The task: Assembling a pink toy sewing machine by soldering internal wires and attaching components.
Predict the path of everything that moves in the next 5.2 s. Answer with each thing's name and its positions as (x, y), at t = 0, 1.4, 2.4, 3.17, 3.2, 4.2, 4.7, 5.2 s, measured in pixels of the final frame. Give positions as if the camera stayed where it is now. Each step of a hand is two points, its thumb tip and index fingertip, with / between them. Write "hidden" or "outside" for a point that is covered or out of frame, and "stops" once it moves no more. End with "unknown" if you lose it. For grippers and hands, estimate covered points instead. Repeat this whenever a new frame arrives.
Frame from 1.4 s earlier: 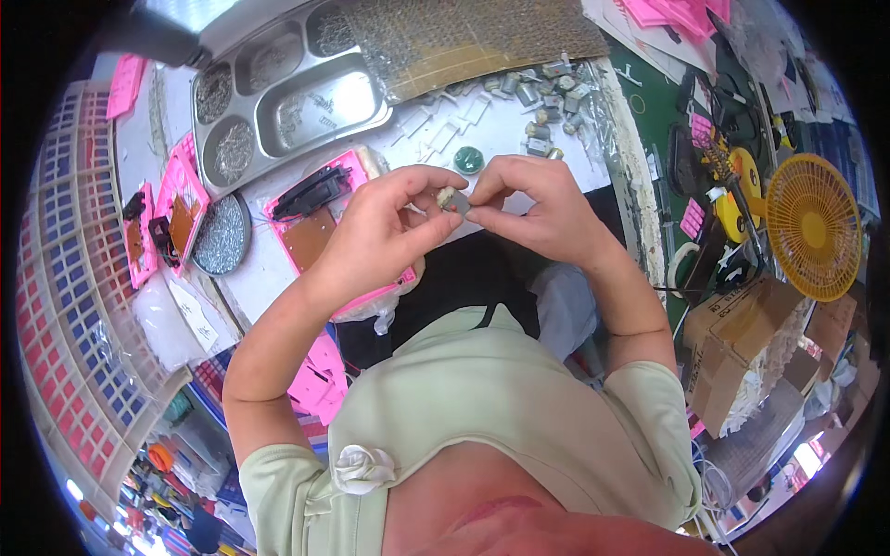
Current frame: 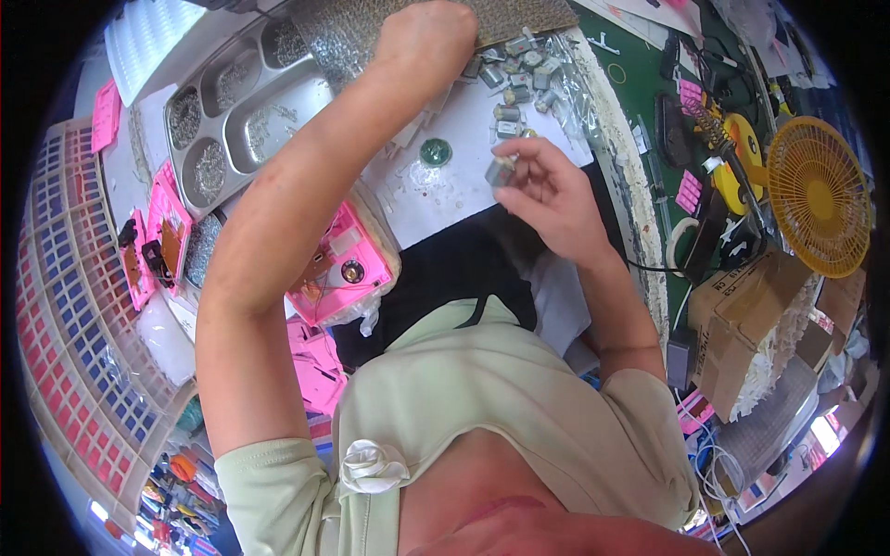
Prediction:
small silver motor: (499, 172) (348, 251) (344, 283) (377, 237) (382, 230) (340, 207) hidden hidden
left hand: (448, 38)/(439, 38) (350, 280)/(329, 252) (348, 292)/(337, 291) (339, 233)/(327, 217) (342, 231)/(332, 215) (334, 266)/(322, 258) (332, 265)/(324, 261) (293, 273)/(286, 270)
right hand: (498, 196)/(495, 153) (361, 272)/(336, 233) (370, 294)/(343, 286) (399, 243)/(375, 234) (404, 238)/(380, 227) (353, 211)/(346, 194) (274, 229)/(256, 214) (272, 231)/(265, 226)

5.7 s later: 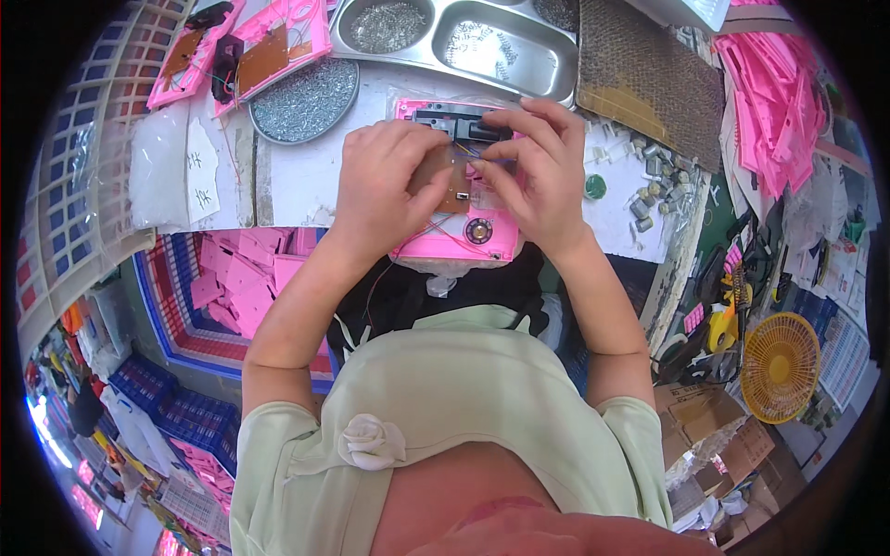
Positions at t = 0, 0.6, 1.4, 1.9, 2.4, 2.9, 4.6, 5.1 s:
black soldering iron: (754, 312) (754, 312) (754, 312) (754, 312) (754, 312) (732, 343) (589, 264) (593, 262)
left hand: (441, 165)/(443, 143) (460, 159)/(463, 151) (489, 164)/(490, 156) (493, 172)/(489, 162) (484, 186)/(487, 178) stops
right hand: (484, 166)/(493, 154) (482, 165)/(494, 154) (524, 185)/(539, 157) (507, 190)/(519, 178) (736, 324)/(727, 323) (728, 380)/(722, 371) (552, 250)/(577, 232) (557, 252)/(582, 234)

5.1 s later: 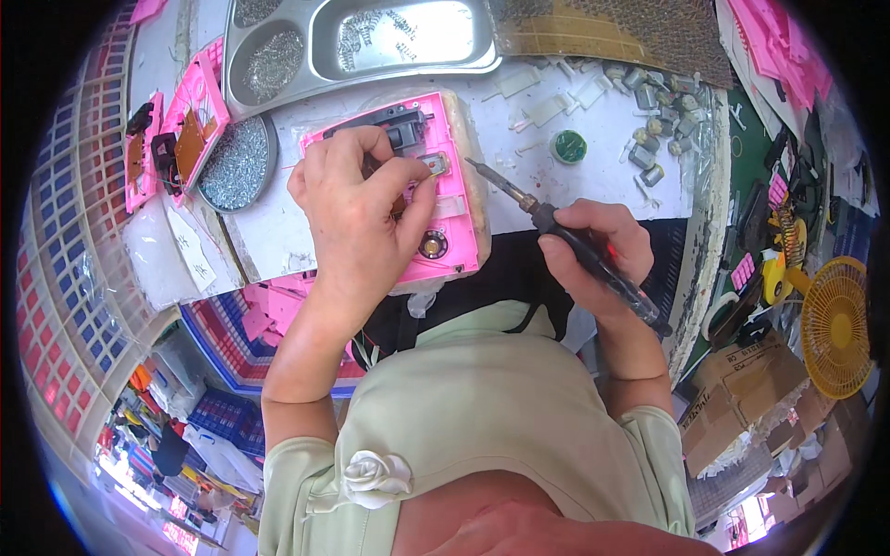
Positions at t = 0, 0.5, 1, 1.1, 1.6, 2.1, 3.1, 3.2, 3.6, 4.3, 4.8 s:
black soldering iron: (581, 247) (571, 240) (560, 236) (558, 236) (562, 237) (566, 242) (585, 237) (588, 233) (574, 224) (523, 178) (433, 138)
left hand: (423, 186)/(419, 175) (426, 175)/(419, 170) (428, 170)/(418, 162) (429, 170)/(419, 162) (424, 170)/(415, 170) (427, 169)/(414, 169) (422, 187)/(395, 150) (386, 187)/(343, 142) (337, 183)/(324, 171) (365, 176)/(366, 168) (367, 175)/(375, 155)
right hand: (533, 244)/(558, 216) (523, 241)/(549, 211) (511, 234)/(537, 205) (509, 234)/(535, 204) (514, 236)/(541, 204) (517, 234)/(540, 206) (542, 231)/(568, 205) (542, 223)/(570, 199) (537, 210)/(564, 183) (450, 194)/(465, 134) (381, 163)/(348, 113)

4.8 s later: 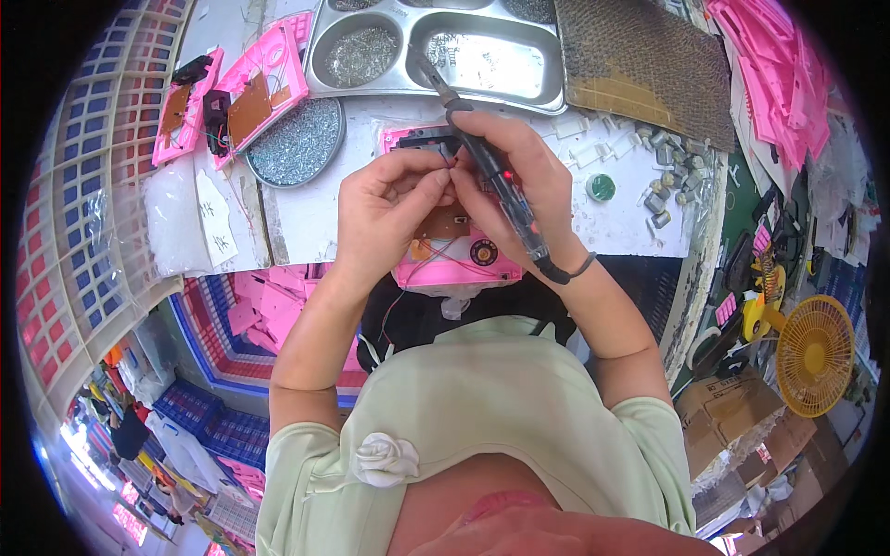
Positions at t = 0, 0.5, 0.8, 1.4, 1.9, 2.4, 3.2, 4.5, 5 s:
black soldering iron: (489, 160) (499, 152) (494, 156) (504, 178) (498, 176) (591, 248) (494, 157) (573, 180) (562, 242)
left hand: (439, 179)/(447, 163) (451, 180)/(452, 171) (448, 178)/(451, 165) (453, 172)/(455, 167) (450, 171)/(450, 168) (437, 177)/(434, 170) (419, 179)/(417, 172) (447, 180)/(442, 171) (449, 181)/(444, 183)
right hand: (460, 170)/(459, 119) (463, 178)/(469, 112) (460, 179)/(462, 113) (477, 188)/(477, 140) (471, 181)/(476, 141) (556, 241)/(576, 212) (477, 159)/(449, 120) (521, 184)/(534, 140) (532, 233)/(538, 212)

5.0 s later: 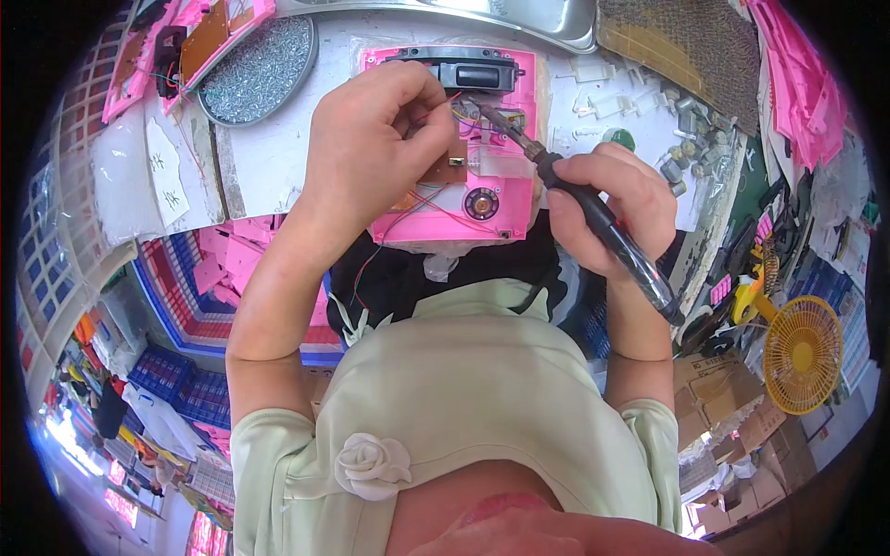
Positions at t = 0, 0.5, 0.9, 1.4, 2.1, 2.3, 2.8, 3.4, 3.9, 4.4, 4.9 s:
black soldering iron: (587, 203) (583, 195) (583, 196) (588, 200) (581, 201) (574, 193) (579, 189) (582, 194) (586, 198) (592, 204) (663, 237)
left hand: (445, 115)/(439, 117) (443, 113)/(434, 113) (444, 109)/(429, 111) (442, 109)/(427, 114) (441, 107)/(426, 108) (441, 105)/(426, 107) (444, 101)/(429, 106) (444, 105)/(429, 107) (442, 104)/(428, 106) (438, 106)/(426, 106) (454, 153)/(467, 105)
right hand: (547, 187)/(564, 162) (539, 179)/(554, 152) (534, 182)/(554, 152) (543, 187)/(563, 156) (537, 182)/(554, 158) (529, 175)/(547, 153) (533, 171)/(549, 147) (538, 176)/(552, 149) (541, 179)/(559, 154) (550, 185)/(570, 160) (633, 215)/(663, 193)

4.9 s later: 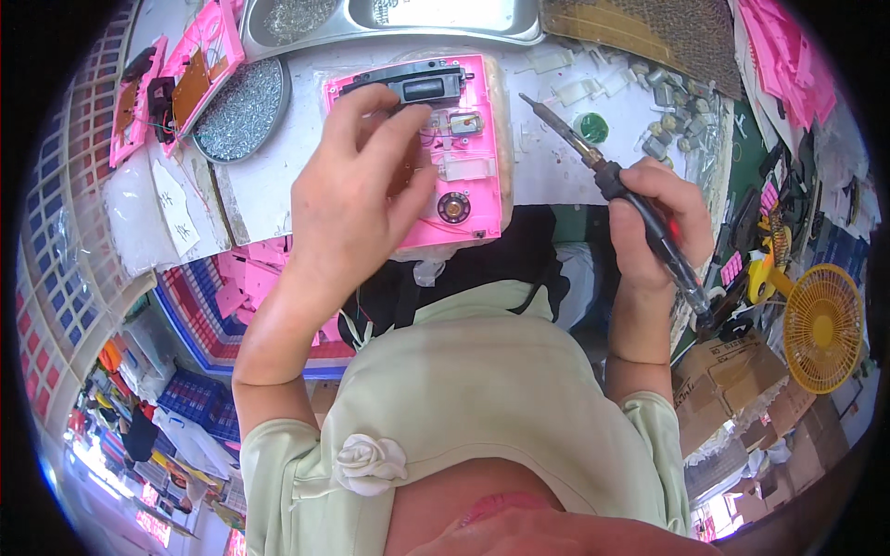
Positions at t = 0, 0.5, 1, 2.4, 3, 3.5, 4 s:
black soldering iron: (637, 215) (642, 220) (640, 203) (581, 244) (594, 251) stops
left hand: (421, 163)/(423, 117) (457, 167)/(463, 152) (448, 161)/(455, 146) (440, 193)/(443, 179) (431, 197)/(445, 179) stops
right hand: (603, 198)/(628, 170) (608, 202)/(631, 177) (603, 187)/(625, 161) (539, 236)/(542, 217) (552, 242)/(556, 220) stops

